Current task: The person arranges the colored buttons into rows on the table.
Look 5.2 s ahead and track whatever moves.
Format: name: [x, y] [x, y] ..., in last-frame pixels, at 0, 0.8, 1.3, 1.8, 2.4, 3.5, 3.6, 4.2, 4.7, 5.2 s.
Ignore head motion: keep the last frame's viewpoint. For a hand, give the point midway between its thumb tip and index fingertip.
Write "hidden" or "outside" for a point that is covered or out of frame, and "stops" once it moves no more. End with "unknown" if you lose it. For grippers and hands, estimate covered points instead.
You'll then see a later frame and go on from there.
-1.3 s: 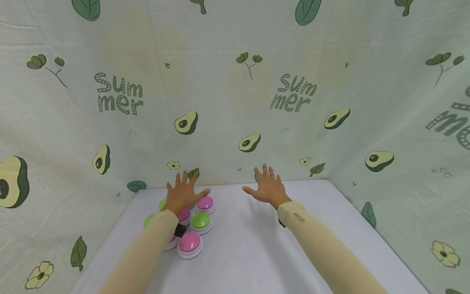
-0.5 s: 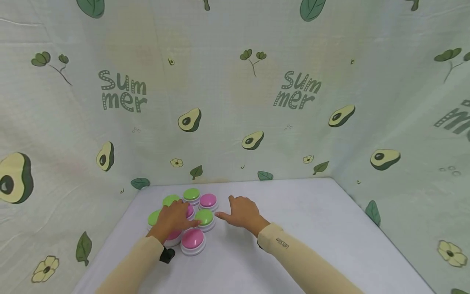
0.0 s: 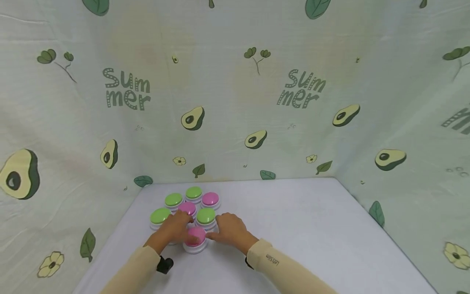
light pink button with white base: [195, 238] [194, 238] [194, 238] [195, 237] [196, 238] [210, 238] [211, 238] [221, 230] [229, 221] [238, 212]
left hand: [195, 235] [193, 243] [192, 243] [192, 243] [193, 242] [209, 241] [210, 241] [217, 233] [224, 224] [233, 214]
right hand: [212, 237] [201, 248] [197, 244] [198, 244] [198, 243] [212, 242] [213, 242] [224, 234] [232, 224] [242, 215]

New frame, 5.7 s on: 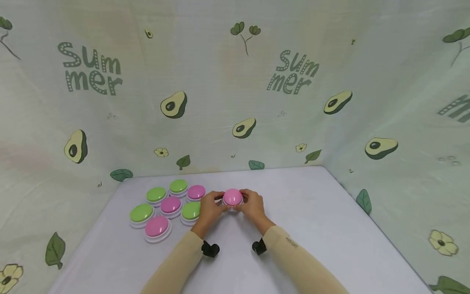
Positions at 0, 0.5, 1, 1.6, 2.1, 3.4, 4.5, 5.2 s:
left hand: [228, 202] [232, 197] [233, 195] [233, 195] [233, 195] [232, 199] [230, 212] [208, 214]
right hand: [237, 201] [242, 196] [242, 193] [242, 194] [243, 195] [244, 197] [247, 197] [226, 198]

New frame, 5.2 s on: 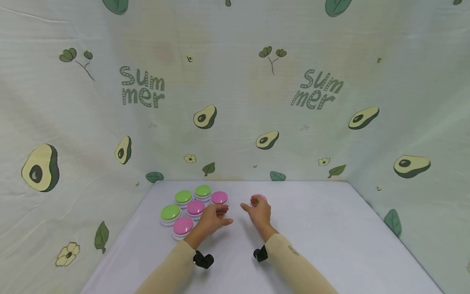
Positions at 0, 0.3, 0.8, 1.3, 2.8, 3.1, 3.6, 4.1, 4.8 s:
green button with white base: [215, 215] [215, 215] [215, 215] [215, 216] [215, 215] [215, 214] [216, 215] [220, 216] [233, 217]
left hand: [230, 216] [219, 213] [209, 217] [210, 219] [210, 218] [210, 218] [210, 218] [215, 218] [228, 219]
right hand: [248, 203] [233, 209] [220, 217] [219, 218] [219, 217] [219, 218] [219, 218] [224, 219] [237, 221]

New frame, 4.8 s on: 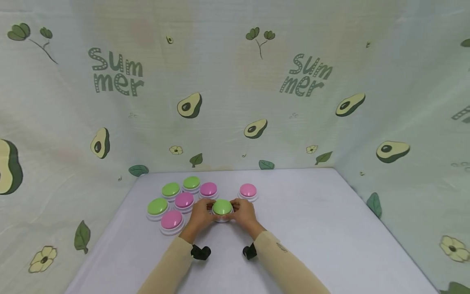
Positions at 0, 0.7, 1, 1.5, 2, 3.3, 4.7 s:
green button with white base: [222, 209] [237, 208] [245, 207] [255, 207] [264, 206] [274, 196] [272, 189]
left hand: [218, 212] [232, 211] [239, 211] [249, 212] [257, 211] [269, 205] [268, 199]
right hand: [226, 213] [242, 212] [249, 211] [260, 211] [268, 210] [278, 200] [277, 193]

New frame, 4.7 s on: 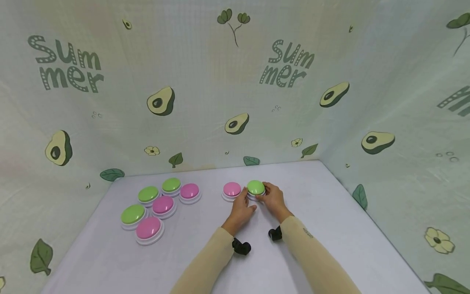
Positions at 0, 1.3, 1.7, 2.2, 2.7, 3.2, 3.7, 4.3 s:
left hand: [252, 199] [254, 200] [253, 201] [254, 202] [251, 212] [219, 209] [176, 212] [143, 226]
right hand: [262, 192] [262, 191] [262, 192] [262, 194] [264, 194] [251, 186] [202, 201] [166, 221]

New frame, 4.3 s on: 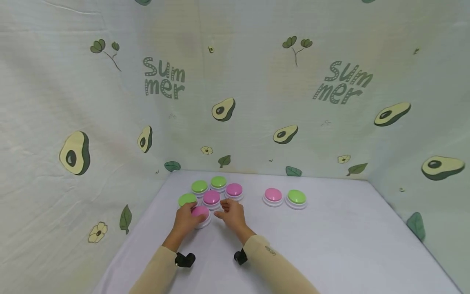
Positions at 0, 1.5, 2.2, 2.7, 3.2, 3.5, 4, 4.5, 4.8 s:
pink button with white base: [201, 216] [200, 216] [200, 216] [199, 215] [199, 216] [200, 216] [203, 217] [212, 217] [220, 216]
left hand: [199, 211] [195, 220] [195, 220] [195, 220] [194, 220] [193, 219] [196, 221] [206, 221] [216, 220]
right hand: [218, 210] [205, 219] [205, 218] [205, 219] [204, 218] [205, 218] [207, 220] [217, 219] [226, 219]

